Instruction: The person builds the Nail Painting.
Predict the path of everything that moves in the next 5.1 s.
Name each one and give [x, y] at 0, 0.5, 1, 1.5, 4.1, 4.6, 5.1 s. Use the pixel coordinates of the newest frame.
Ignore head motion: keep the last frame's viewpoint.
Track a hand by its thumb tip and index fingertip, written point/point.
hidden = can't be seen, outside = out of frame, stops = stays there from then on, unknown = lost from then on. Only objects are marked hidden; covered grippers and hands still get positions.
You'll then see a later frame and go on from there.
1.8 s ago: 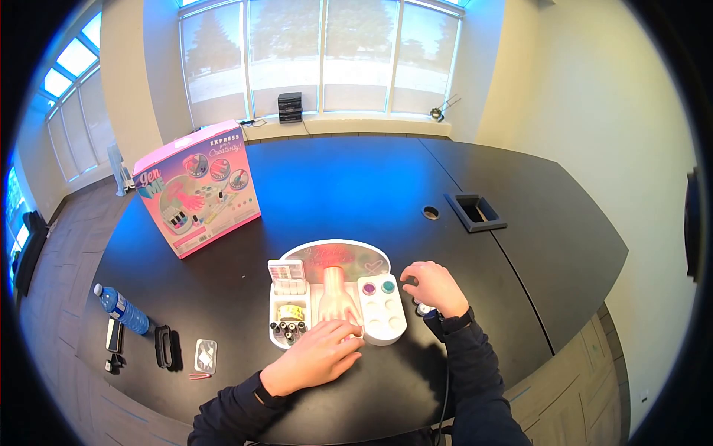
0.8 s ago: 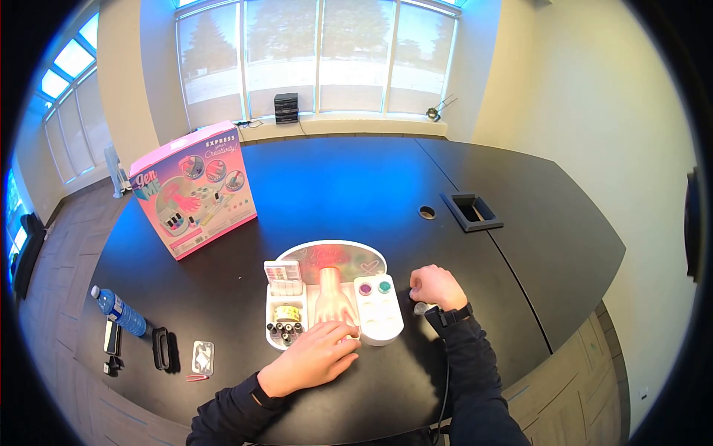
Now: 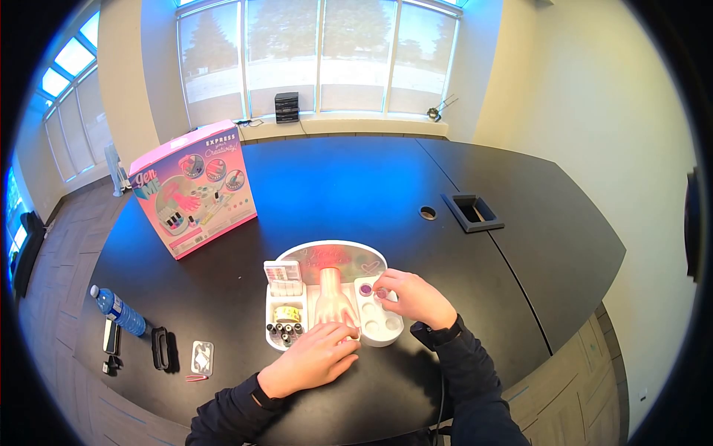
pink glitter pot: [381, 293] [369, 304] stops
green glitter pot: hidden [429, 296] [429, 296] hidden [391, 303] stops
right hand: [379, 296]/[377, 288] [367, 308]/[368, 301] [367, 309]/[369, 303] [379, 301]/[377, 292] [388, 306]/[393, 297] [390, 305]/[394, 294] [415, 307]/[417, 296]

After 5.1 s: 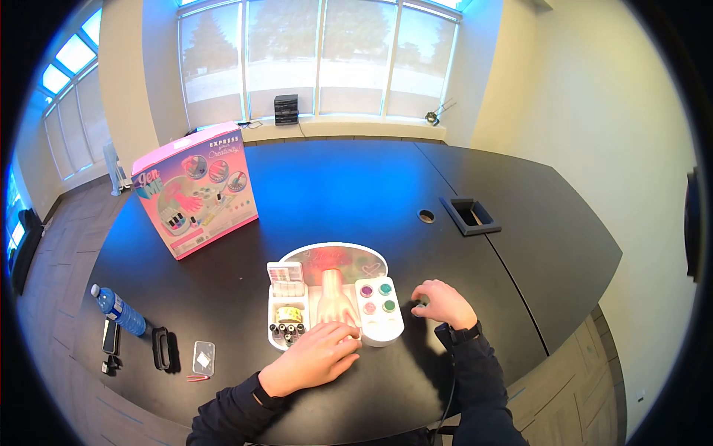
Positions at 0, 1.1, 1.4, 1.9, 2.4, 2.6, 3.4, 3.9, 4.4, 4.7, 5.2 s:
gold glitter pot: [422, 302] [393, 315] [376, 324] stops
white glitter pot: hidden hidden [430, 308] [430, 308] [430, 308] [431, 308] [426, 305] [397, 321] [393, 326] stops
right hand: [415, 308]/[416, 298] [392, 318]/[392, 307] [379, 329]/[378, 320] [377, 331]/[375, 323] [417, 308]/[418, 301] [428, 309]/[428, 300] [427, 307]/[427, 299] [399, 320]/[400, 312] [393, 328]/[396, 320] [393, 327]/[397, 321] [399, 325]/[402, 320]

